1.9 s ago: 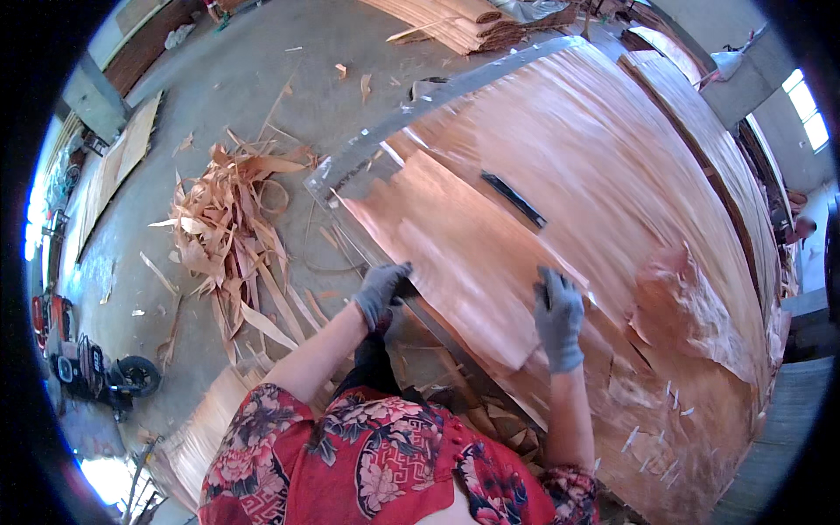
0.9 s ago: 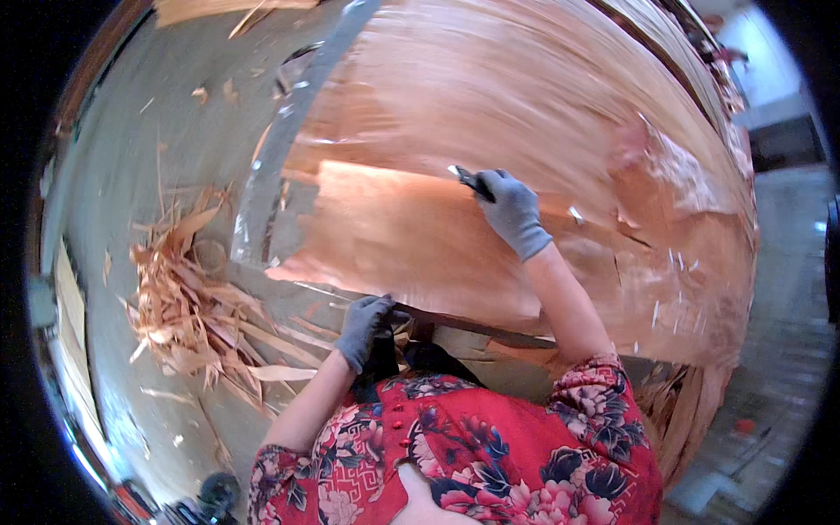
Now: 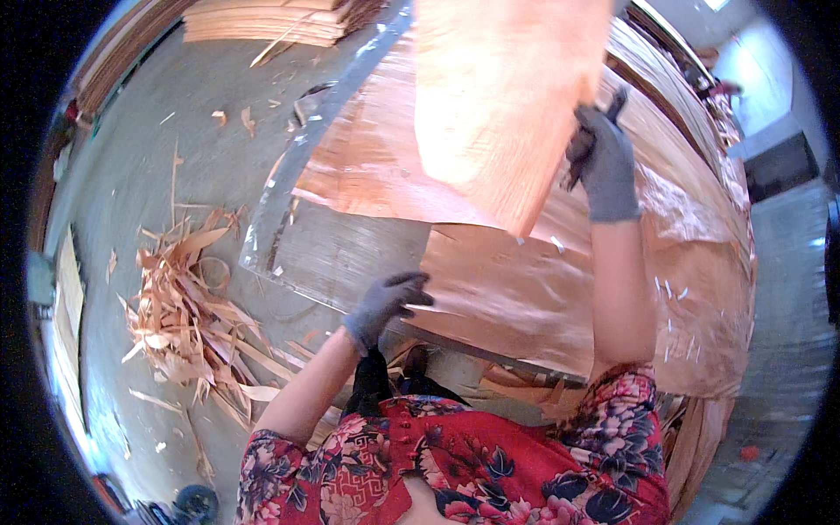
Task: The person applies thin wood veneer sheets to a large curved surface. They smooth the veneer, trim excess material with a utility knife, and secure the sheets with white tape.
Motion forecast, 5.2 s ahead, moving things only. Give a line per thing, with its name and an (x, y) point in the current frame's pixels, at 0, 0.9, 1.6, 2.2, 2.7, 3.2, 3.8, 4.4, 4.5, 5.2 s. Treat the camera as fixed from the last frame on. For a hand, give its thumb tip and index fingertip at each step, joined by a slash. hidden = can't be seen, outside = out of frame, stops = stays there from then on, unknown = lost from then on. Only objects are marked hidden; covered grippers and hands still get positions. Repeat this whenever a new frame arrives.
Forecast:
black utility knife: (584, 144) (466, 290) (452, 347) (510, 351) (469, 206) (456, 203) (437, 201) (437, 206) (439, 205) (364, 169)
rectangular wood veneer sheet: (505, 98) (419, 220) (407, 237) (385, 254) (385, 252) (366, 248) (368, 258) (364, 258) (371, 257) (359, 249)
left hand: (417, 283)/(426, 277) (364, 277)/(374, 292) (347, 260)/(346, 261) (308, 282)/(308, 293) (316, 281)/(316, 291) (306, 278)/(308, 285) (303, 278)/(305, 290) (305, 292)/(299, 311) (324, 291)/(306, 300) (374, 255)/(358, 217)
right hand: (583, 107)/(584, 119) (484, 256)/(485, 268) (468, 315)/(464, 319) (515, 335)/(514, 335) (472, 216)/(479, 201) (459, 213)/(466, 202) (453, 208)/(456, 200) (450, 217)/(453, 205) (454, 218)/(455, 206) (375, 188)/(380, 174)

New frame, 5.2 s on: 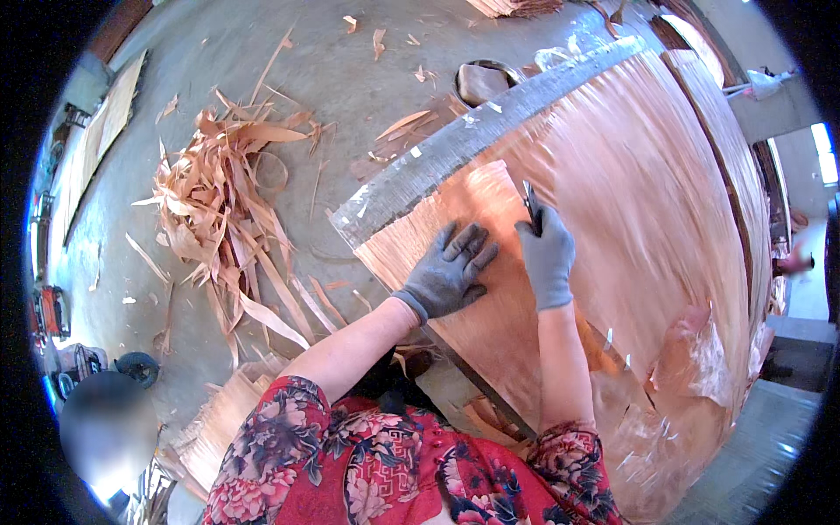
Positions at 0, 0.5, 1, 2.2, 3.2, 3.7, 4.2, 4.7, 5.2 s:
black utility knife: (533, 209) (535, 208) (526, 201) (494, 386) (536, 410) (527, 409) (540, 426) (568, 256) (536, 222)
rectangular wood veneer sheet: (472, 276) (473, 276) (472, 269) (505, 304) (501, 305) (491, 295) (490, 293) (471, 283) (473, 288)
left hand: (484, 290)/(492, 246) (480, 290)/(484, 254) (474, 287)/(481, 243) (462, 265)/(479, 231) (461, 263)/(479, 227) unknown
right hand: (521, 224)/(533, 213) (520, 223)/(531, 220) (515, 218)/(528, 215) (475, 394)/(482, 372) (522, 400)/(522, 402) (511, 402)/(515, 404) (544, 420)/(541, 416) (541, 261)/(568, 242) (516, 231)/(531, 209)

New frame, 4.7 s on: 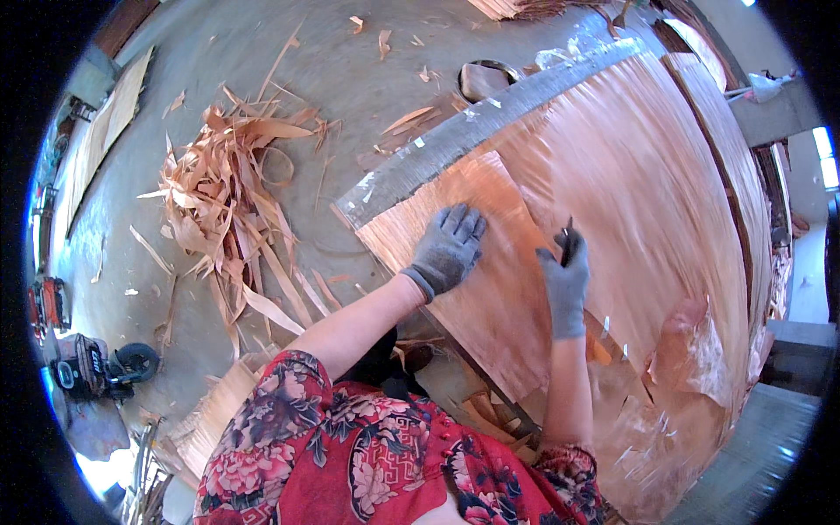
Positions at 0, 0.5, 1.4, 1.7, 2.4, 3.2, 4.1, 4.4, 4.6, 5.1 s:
black utility knife: (567, 244) (536, 211) (487, 246) (540, 276) (536, 262) (481, 178) (527, 265) (571, 308) (561, 307) (562, 308)
rectangular wood veneer sheet: (472, 269) (475, 274) (489, 268) (483, 272) (479, 268) (473, 268) (465, 281) (483, 286) (487, 288) (487, 279)
left hand: (477, 254)/(482, 223) (474, 262)/(478, 241) (463, 231)/(461, 191) (465, 225)/(462, 186) (472, 219)/(470, 192) (473, 221)/(474, 186) (467, 224)/(474, 187) (470, 224)/(479, 187) (469, 223)/(476, 186) (528, 319)/(552, 286)
right hand: (541, 249)/(567, 231) (517, 220)/(532, 199) (479, 251)/(495, 238) (539, 281)/(527, 275) (534, 265)/(532, 267) (494, 195)/(494, 192) (502, 235)/(504, 230) (548, 281)/(548, 279) (566, 317)/(567, 315) (565, 327)/(568, 322)

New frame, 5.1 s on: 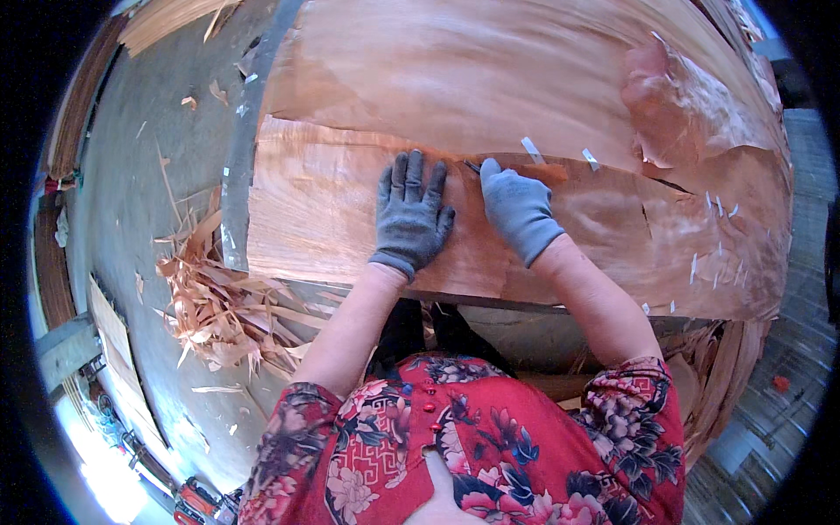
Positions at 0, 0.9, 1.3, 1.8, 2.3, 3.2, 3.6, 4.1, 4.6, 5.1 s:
black utility knife: (478, 169) (509, 250) (499, 219) (558, 212) (475, 243) (509, 309) (548, 195) (662, 225) (503, 275) (529, 286)
long veneer offcut: hidden (492, 169) (492, 169) (492, 169) (492, 169) (492, 169) (499, 167) (559, 142) hidden hidden
small veneer scrap: hidden hidden hidden hidden hidden (494, 262) (494, 262) (494, 262) (497, 264) (514, 286)
right hand: (500, 184)/(497, 177) (518, 248)/(517, 244) (514, 219)/(516, 220) (570, 212)/(572, 212) (483, 259)/(490, 255) (510, 320)/(520, 318) (543, 202)/(550, 172) (647, 212)/(651, 204) (494, 277)/(531, 247) (517, 281)/(524, 261)

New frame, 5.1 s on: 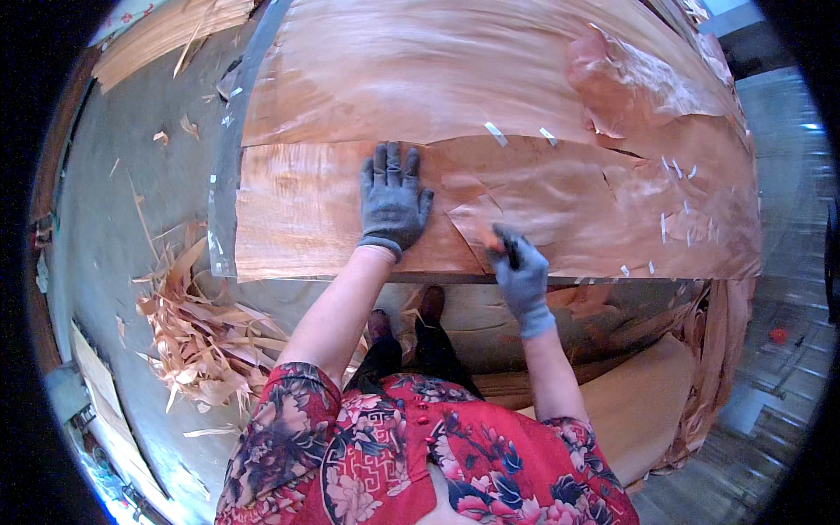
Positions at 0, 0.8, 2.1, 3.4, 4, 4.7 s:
black utility knife: (507, 245) (460, 181) (487, 200) stops
white tape strip: hidden hidden hidden hidden outside (206, 21)
left hand: (427, 190)/(413, 148) (432, 189)/(414, 149) (190, 255)/(178, 239) (187, 107)/(191, 87) (288, 23)/outside (191, 47)/(203, 24)
right hand: (494, 254)/(498, 233) (472, 194)/(478, 169) (307, 242)/(305, 224) (213, 99)/(220, 89) (325, 19)/(337, 18) (225, 32)/(225, 32)

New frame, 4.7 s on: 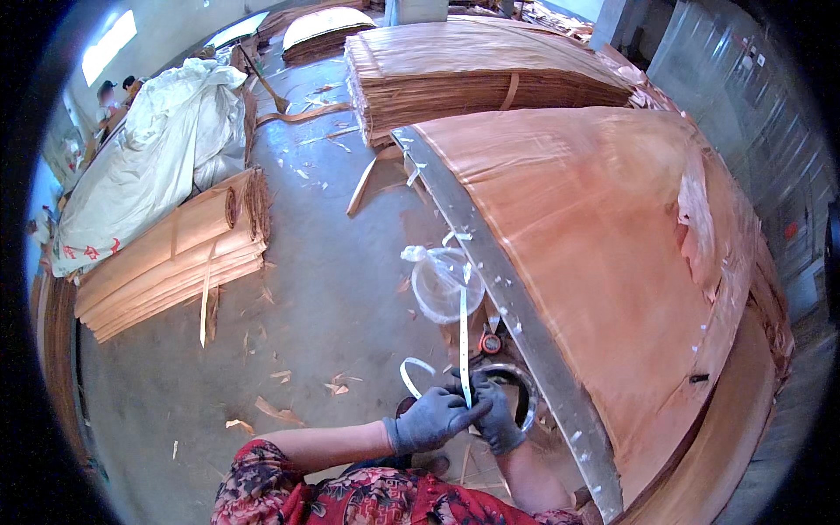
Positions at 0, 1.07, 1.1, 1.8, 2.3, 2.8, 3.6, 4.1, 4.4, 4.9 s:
white tape strip: (417, 367) hidden hidden (471, 439) (502, 420) (528, 427) (431, 454) (546, 519) (575, 505) (620, 478)
left hand: (467, 421)/(489, 396) (489, 451)/(479, 457) (486, 451)/(478, 456) (481, 420)/(475, 419) (471, 399)/(461, 398) (467, 396)/(458, 396) (453, 442)/(440, 440) (530, 485)/(521, 477) outside/(568, 521) (619, 430)/(603, 424)
right hand: (477, 379)/(463, 374) (484, 453)/(512, 420) (481, 451)/(510, 418) (490, 431)/(485, 436) (527, 446)/(530, 441) (454, 422)/(478, 401) (445, 462)/(438, 449) outside outside/(580, 520) (622, 523)/outside

